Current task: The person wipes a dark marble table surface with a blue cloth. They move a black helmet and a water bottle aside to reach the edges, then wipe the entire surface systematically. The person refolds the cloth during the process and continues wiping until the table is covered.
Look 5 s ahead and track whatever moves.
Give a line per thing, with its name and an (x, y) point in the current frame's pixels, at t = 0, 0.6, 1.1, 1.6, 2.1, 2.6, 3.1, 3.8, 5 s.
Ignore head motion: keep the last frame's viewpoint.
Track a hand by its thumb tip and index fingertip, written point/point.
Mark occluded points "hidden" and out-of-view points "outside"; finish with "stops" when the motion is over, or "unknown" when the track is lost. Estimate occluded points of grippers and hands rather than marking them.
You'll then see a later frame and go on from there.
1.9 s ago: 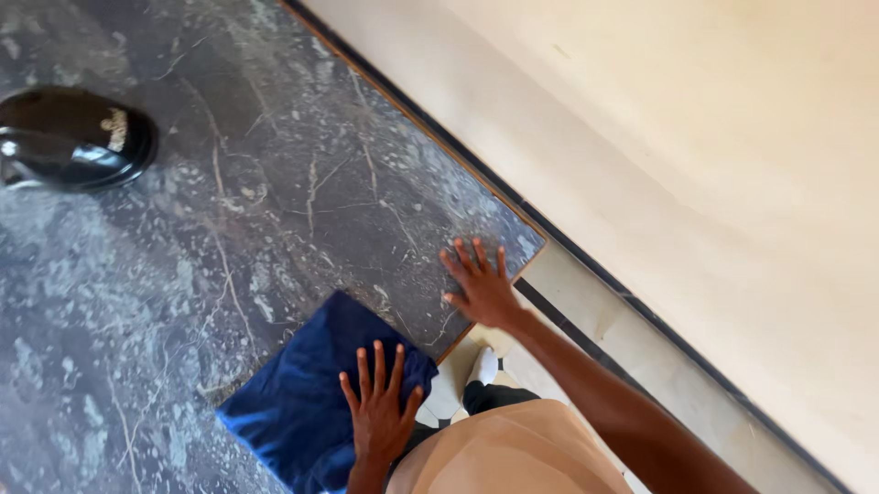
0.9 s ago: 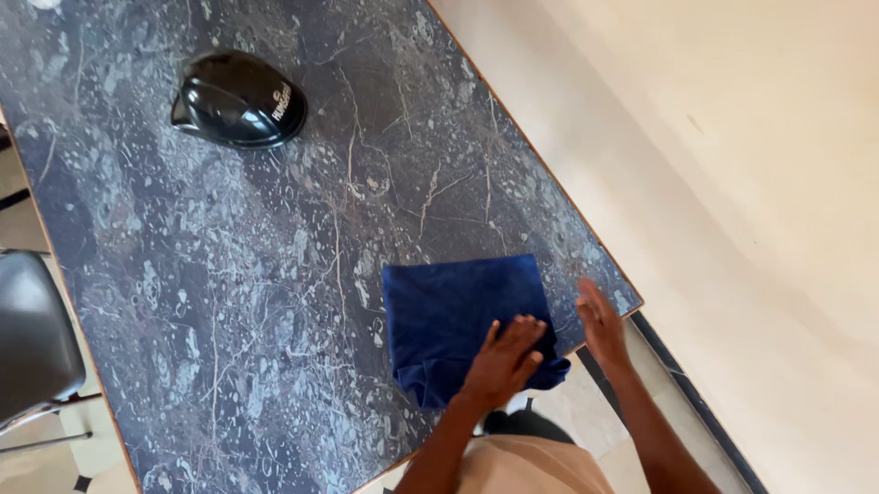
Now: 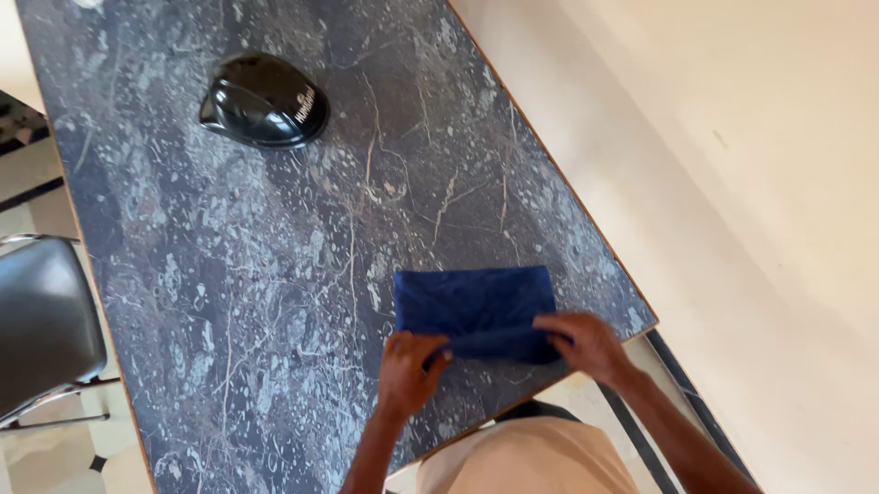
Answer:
blue cloth: (475, 314) (495, 285) (520, 241) (479, 313) (497, 251) (511, 216) (362, 269) (449, 256) (558, 310)
left hand: (444, 355)/(442, 338) (375, 320)/(360, 293) (375, 319)/(357, 291) (376, 321)/(361, 292) (379, 323)/(362, 294) (376, 319)/(360, 290) (378, 329)/(363, 306) (375, 313)/(359, 284) (375, 317)/(358, 289)
right hand: (554, 341)/(541, 323) (509, 322)/(505, 284) (486, 278)/(511, 240) (486, 254)/(488, 263) (496, 265)/(493, 236) (514, 227)/(516, 195) (373, 295)/(360, 254) (441, 292)/(444, 254) (582, 337)/(574, 297)

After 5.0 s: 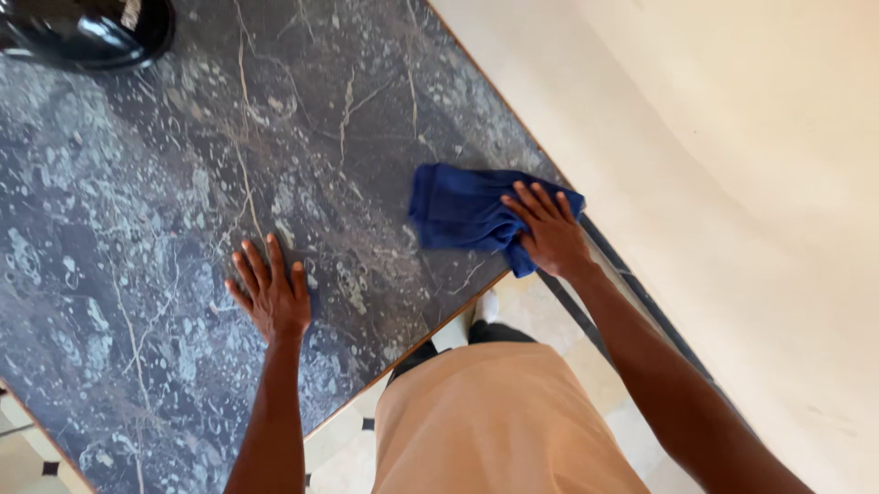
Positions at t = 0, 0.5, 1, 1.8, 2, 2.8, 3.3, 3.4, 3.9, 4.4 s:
blue cloth: (492, 214) (513, 207) (506, 236) (472, 255) (455, 280) (508, 230) (470, 258) (450, 274) (387, 331) (485, 252)
left hand: (296, 263)/(268, 236) (433, 285)/(390, 254) (429, 284)/(387, 254) (381, 377)/(382, 339) (364, 375)/(371, 341) (374, 282)/(360, 245) (367, 289)/(350, 252) (366, 292)/(350, 254) (342, 319)/(351, 279) (351, 314)/(355, 273)
right hand: (520, 236)/(505, 197) (525, 245)/(528, 206) (543, 259)/(528, 220) (471, 306)/(496, 279) (455, 338)/(489, 298) (555, 216)/(587, 223) (497, 265)/(544, 264) (479, 283)/(525, 281) (423, 330)/(468, 323) (523, 246)/(568, 251)

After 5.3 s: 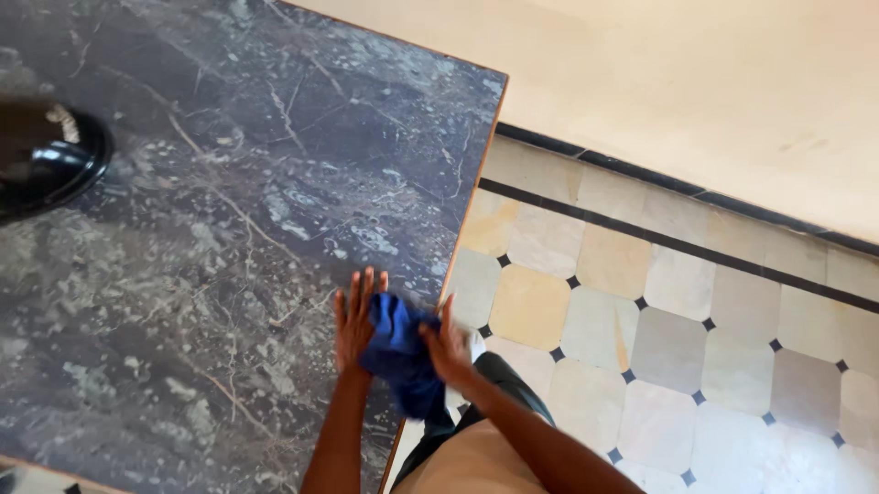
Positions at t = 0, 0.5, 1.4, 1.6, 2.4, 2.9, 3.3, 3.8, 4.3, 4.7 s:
blue cloth: (405, 354) (449, 217) (374, 432) (399, 351) (420, 283) (370, 441) (412, 326) (397, 356) (377, 456) (399, 416)
left hand: (388, 310)/(380, 274) (386, 361)/(370, 328) (370, 364)/(369, 327) (362, 365)/(357, 327) (374, 348)/(373, 312) (368, 346)/(366, 311) (370, 345)/(367, 308) (374, 351)/(366, 307) (362, 368)/(356, 331) (313, 410)/(291, 381)
right hand: (424, 330)/(457, 297) (474, 195)/(508, 167) (407, 401)/(438, 368) (429, 317)/(468, 302) (448, 258)/(489, 236) (398, 408)/(434, 372) (439, 290)/(476, 260) (422, 332)/(458, 303) (398, 419)/(441, 372) (405, 395)/(386, 352)

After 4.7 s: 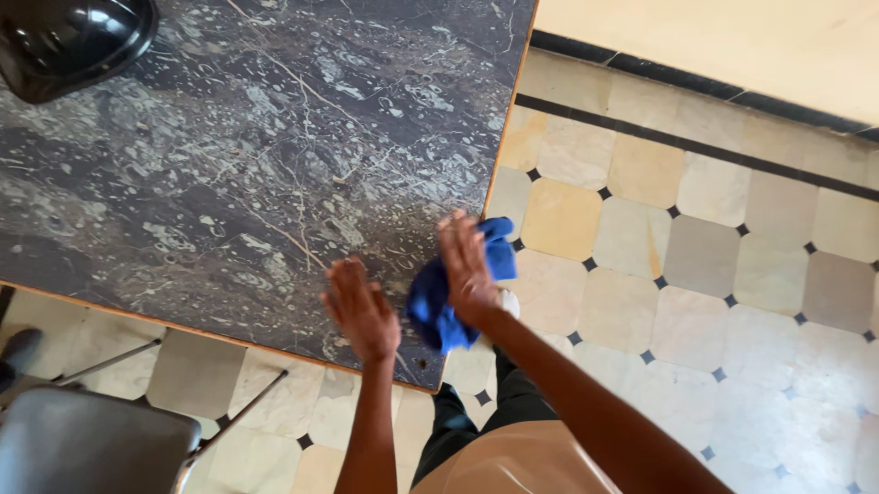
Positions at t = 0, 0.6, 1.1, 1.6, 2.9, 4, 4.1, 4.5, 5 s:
blue cloth: (457, 285) (446, 337) (394, 315) (373, 358) (349, 303) (360, 200) (294, 197) (359, 190) (245, 200)
left hand: (375, 282)/(351, 256) (447, 322)/(421, 288) (384, 284)/(378, 261) (411, 349)/(416, 310) (351, 253)/(326, 228) (221, 164)/(204, 131) (219, 134)/(213, 104) (209, 107)/(197, 72) (200, 105)/(199, 75)
right hand: (460, 270)/(442, 221) (433, 291)/(414, 242) (496, 330)/(486, 288) (469, 342)/(465, 291) (417, 294)/(440, 250) (334, 178)/(383, 144) (258, 200)/(290, 150) (341, 180)/(378, 141) (208, 217)/(210, 160)

